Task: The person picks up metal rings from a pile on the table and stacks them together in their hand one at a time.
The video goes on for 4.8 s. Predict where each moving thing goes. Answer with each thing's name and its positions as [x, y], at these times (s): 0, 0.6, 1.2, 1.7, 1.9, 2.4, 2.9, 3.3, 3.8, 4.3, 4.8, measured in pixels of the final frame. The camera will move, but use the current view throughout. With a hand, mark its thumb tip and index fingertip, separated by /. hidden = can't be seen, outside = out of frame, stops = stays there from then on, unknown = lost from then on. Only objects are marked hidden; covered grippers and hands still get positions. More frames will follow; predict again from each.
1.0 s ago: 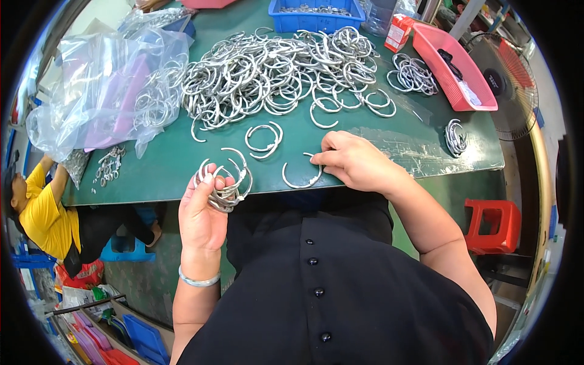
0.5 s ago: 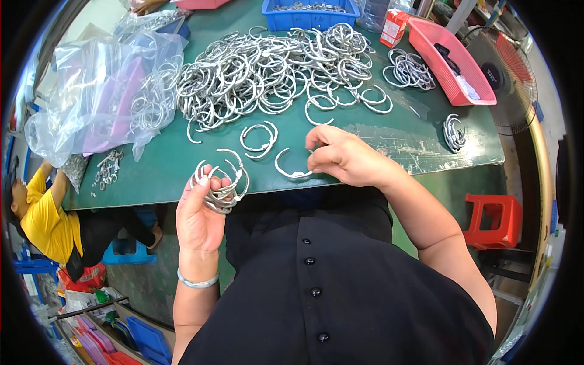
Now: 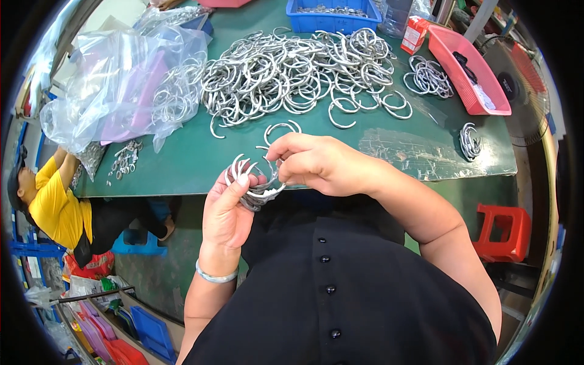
bunch of open metal rings: [253, 185] [246, 179] [225, 167] [238, 170] [247, 171] [246, 172] [239, 177] [238, 179] [248, 180] [252, 177] [242, 175]
open silver metal ring: [280, 134] [280, 134] [280, 137] [269, 129] [262, 136] [261, 142] hidden hidden hidden hidden hidden
open silver metal ring: [286, 137] [286, 137] [286, 137] [286, 137] [286, 137] [286, 137] [286, 137] [286, 132] [257, 161] hidden hidden
left hand: [243, 177]/[246, 164] [232, 174]/[235, 165] [217, 160]/[215, 152] [225, 162]/[226, 153] [231, 162]/[233, 150] [236, 164]/[235, 154] [224, 173]/[225, 164] [223, 177]/[223, 166] [228, 170]/[233, 163] [232, 173]/[236, 164] [222, 172]/[226, 162]
right hand: [293, 181]/[286, 178] [296, 155]/[284, 144] [297, 150]/[289, 143] [292, 116]/[282, 119] [285, 129]/[275, 132] [286, 137]/[274, 139] [299, 132]/[291, 126] [309, 137]/[302, 132] [291, 163]/[283, 161] [294, 159]/[282, 149] [297, 163]/[288, 153]

